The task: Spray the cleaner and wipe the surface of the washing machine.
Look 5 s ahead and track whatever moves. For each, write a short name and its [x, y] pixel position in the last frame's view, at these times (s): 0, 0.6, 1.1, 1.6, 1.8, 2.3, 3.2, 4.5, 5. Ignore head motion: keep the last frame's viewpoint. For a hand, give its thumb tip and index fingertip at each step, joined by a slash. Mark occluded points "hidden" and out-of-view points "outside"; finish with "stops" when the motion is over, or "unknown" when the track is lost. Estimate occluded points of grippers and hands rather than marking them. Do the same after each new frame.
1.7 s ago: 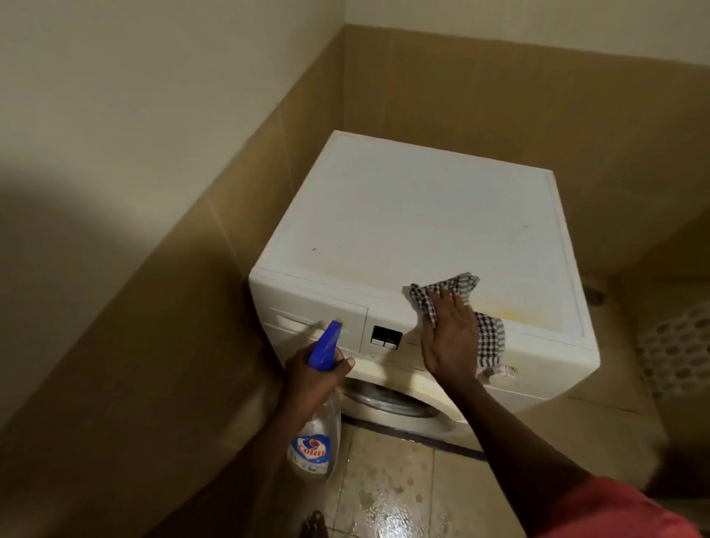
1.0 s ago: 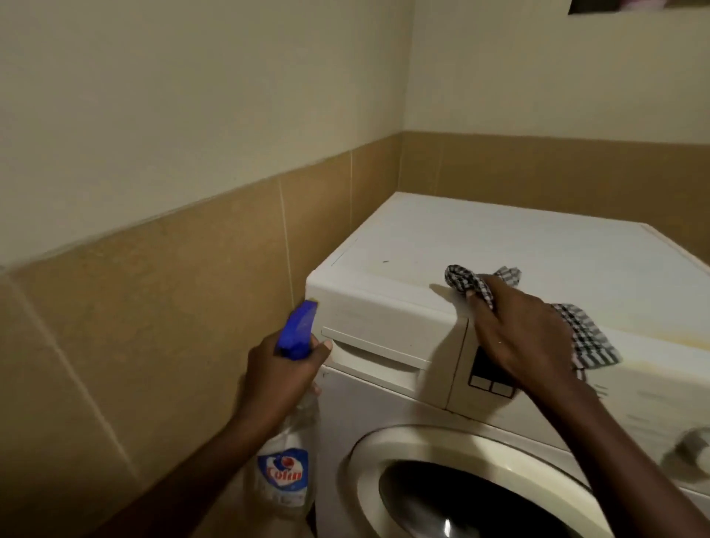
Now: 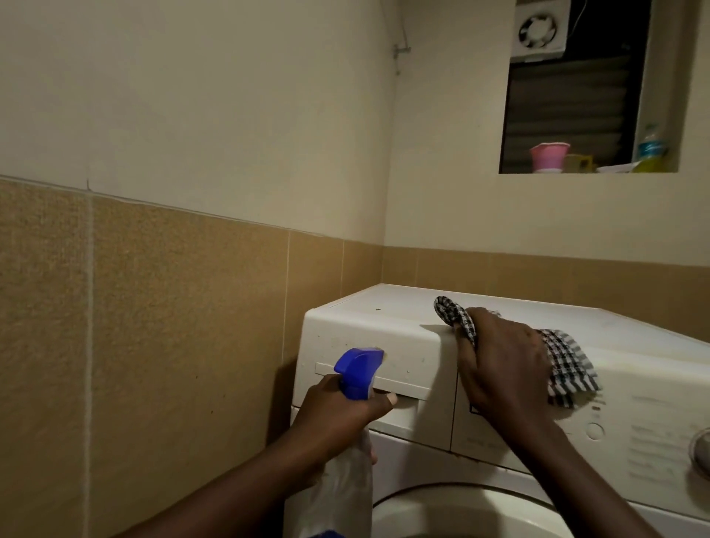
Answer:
clear Colin spray bottle with blue nozzle: [342, 471] [257, 469] [253, 469] [258, 470] [259, 476] [275, 480] [301, 518] [281, 509] [292, 529]
black-and-white checkered cloth: [527, 346] [400, 357] [371, 349] [358, 394] [357, 411] [435, 440] [464, 378] [373, 412] [386, 422]
left hand: [393, 393]/[372, 388] [307, 384]/[291, 380] [305, 376]/[280, 373] [298, 379]/[288, 374] [307, 388]/[298, 381] [321, 397]/[308, 387] [355, 440]/[340, 430] [327, 431]/[316, 414] [341, 450]/[329, 424]
right hand: [466, 328]/[467, 326] [353, 385]/[352, 335] [329, 383]/[318, 338] [297, 439]/[288, 398] [318, 450]/[300, 407] [413, 467]/[404, 405] [431, 398]/[427, 340] [332, 441]/[321, 396] [349, 437]/[346, 388]

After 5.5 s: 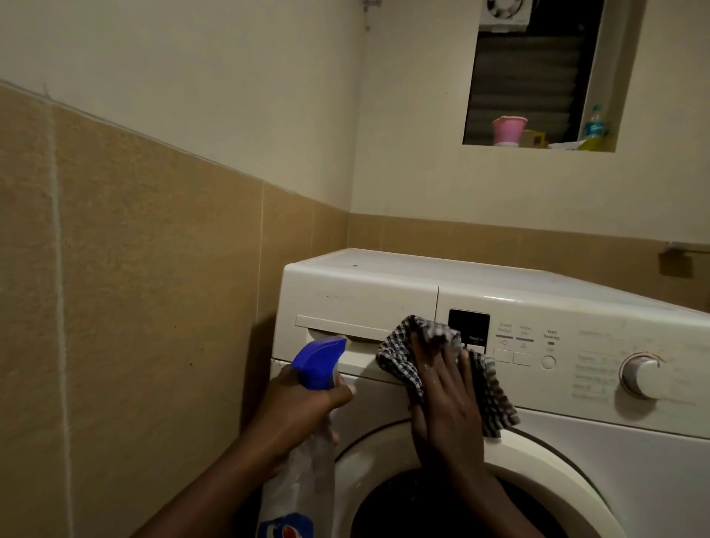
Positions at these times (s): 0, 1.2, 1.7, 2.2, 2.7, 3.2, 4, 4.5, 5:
clear Colin spray bottle with blue nozzle: [304, 460] [269, 446] [280, 468] [322, 472] [428, 428] [404, 497] [385, 499] [398, 505] [424, 499]
black-and-white checkered cloth: [446, 366] [426, 345] [401, 378] [467, 398] [600, 410] [576, 394] [484, 322] [486, 394] [565, 408]
left hand: [352, 388]/[341, 382] [311, 357]/[300, 361] [329, 379]/[319, 380] [373, 393]/[362, 391] [471, 339]/[451, 336] [448, 421]/[428, 407] [429, 416]/[411, 406] [443, 419]/[421, 399] [472, 413]/[449, 400]
right hand: [421, 399]/[424, 328] [415, 380]/[392, 324] [374, 397]/[360, 355] [452, 416]/[435, 372] [572, 455]/[581, 373] [542, 416]/[551, 353] [455, 348]/[442, 296] [458, 422]/[438, 374] [544, 448]/[527, 372]

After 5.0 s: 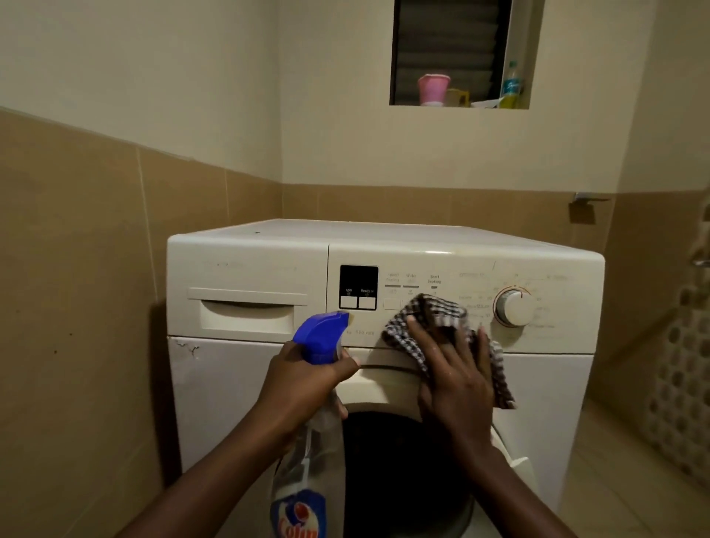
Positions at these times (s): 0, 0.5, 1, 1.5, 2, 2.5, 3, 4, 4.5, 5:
clear Colin spray bottle with blue nozzle: [312, 441] [371, 386] [364, 445] [329, 447] [319, 444] [314, 440] [353, 410] [390, 449] [372, 441] [351, 439]
black-and-white checkered cloth: [446, 342] [542, 315] [492, 296] [428, 338] [434, 348] [394, 315] [478, 345] [490, 288] [480, 318] [456, 279]
left hand: [357, 358]/[340, 349] [416, 300]/[402, 290] [415, 371]/[391, 362] [375, 370]/[356, 359] [361, 363]/[343, 350] [365, 362]/[342, 343] [401, 340]/[383, 327] [439, 371]/[417, 369] [415, 364]/[396, 363] [394, 358]/[371, 344]
right hand: [429, 380]/[414, 314] [520, 345]/[528, 286] [473, 328]/[469, 262] [413, 364]/[387, 317] [411, 378]/[398, 322] [367, 348]/[355, 290] [461, 381]/[451, 314] [463, 310]/[460, 247] [454, 348]/[464, 281] [423, 298]/[433, 240]

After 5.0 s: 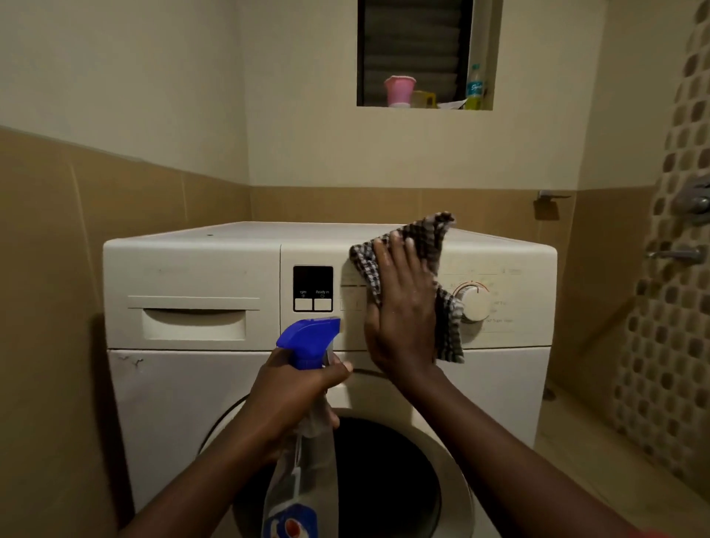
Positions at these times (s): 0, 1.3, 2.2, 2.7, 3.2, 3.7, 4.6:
clear Colin spray bottle with blue nozzle: [302, 450] [382, 417] [453, 428] [395, 451] [393, 450] [382, 443] [424, 427]
black-and-white checkered cloth: [410, 277] [524, 354] [609, 299] [486, 372] [511, 357] [515, 265] [544, 320]
left hand: [347, 361]/[324, 348] [427, 333]/[411, 318] [503, 345]/[475, 338] [447, 372]/[418, 363] [442, 370]/[420, 364] [433, 364]/[405, 355] [476, 337]/[444, 336]
right hand: [378, 298]/[386, 238] [523, 400]/[513, 330] [587, 323]/[607, 264] [447, 385]/[465, 335] [484, 376]/[495, 318] [494, 288]/[477, 240] [513, 328]/[530, 278]

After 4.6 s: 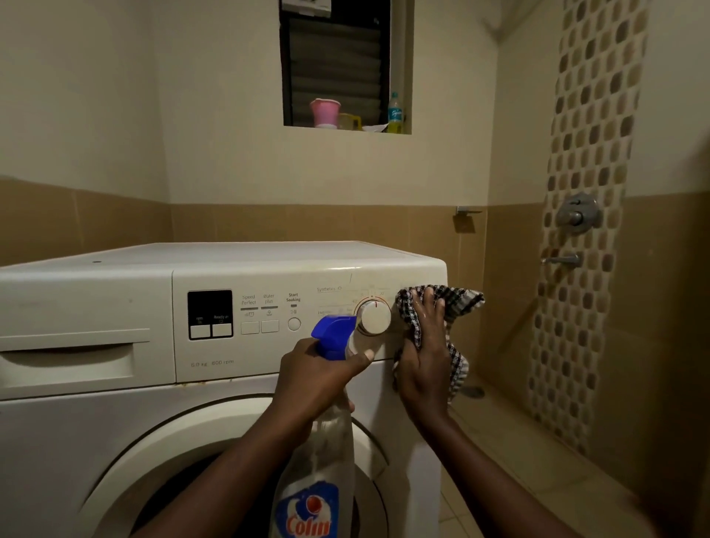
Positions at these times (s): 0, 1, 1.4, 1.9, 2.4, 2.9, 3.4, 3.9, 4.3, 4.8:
clear Colin spray bottle with blue nozzle: [322, 444] [285, 461] [279, 466] [254, 481] [258, 480] [308, 426] [301, 453] [278, 463] [277, 465] [259, 481]
black-and-white checkered cloth: [435, 327] [370, 320] [371, 322] [388, 371] [359, 385] [445, 357] [361, 305] [395, 356] [363, 332] [377, 365]
left hand: [371, 349]/[343, 350] [333, 366]/[307, 362] [328, 368]/[304, 367] [308, 380]/[284, 378] [312, 381]/[292, 380] [348, 329]/[329, 326] [351, 355]/[322, 352] [330, 371]/[304, 365] [324, 371]/[301, 368] [305, 381]/[287, 381]
right hand: [411, 336]/[421, 290] [349, 317]/[352, 291] [338, 323]/[344, 291] [368, 392]/[365, 346] [340, 413]/[336, 353] [441, 372]/[449, 326] [358, 324]/[339, 289] [402, 324]/[395, 315] [337, 359]/[336, 339] [378, 346]/[407, 320]

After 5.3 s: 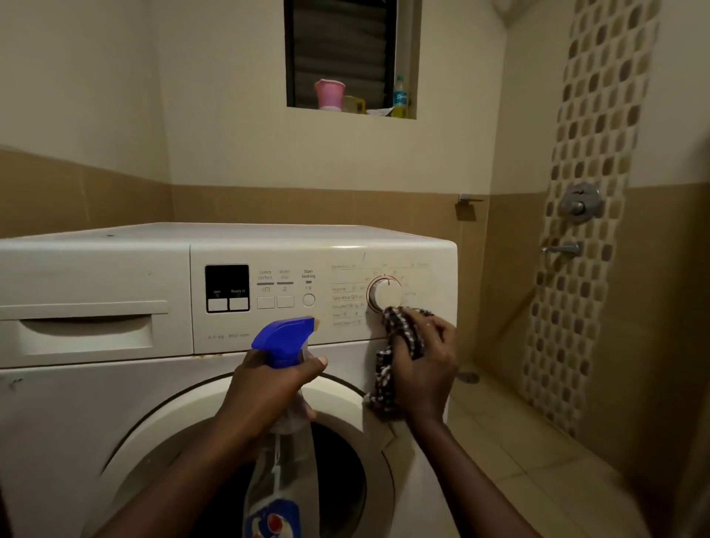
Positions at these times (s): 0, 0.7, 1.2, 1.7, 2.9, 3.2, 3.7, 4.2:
clear Colin spray bottle with blue nozzle: [282, 448] [272, 446] [304, 451] [441, 376] outside outside outside outside
black-and-white checkered cloth: [397, 349] [358, 271] [457, 358] [546, 335] outside outside outside outside
left hand: [326, 359]/[306, 361] [312, 355]/[297, 361] [351, 362]/[338, 364] [483, 301]/[473, 291] outside outside outside outside
right hand: [400, 334]/[408, 305] [342, 287]/[333, 267] [471, 337]/[465, 320] [560, 309]/[554, 292] outside outside outside outside

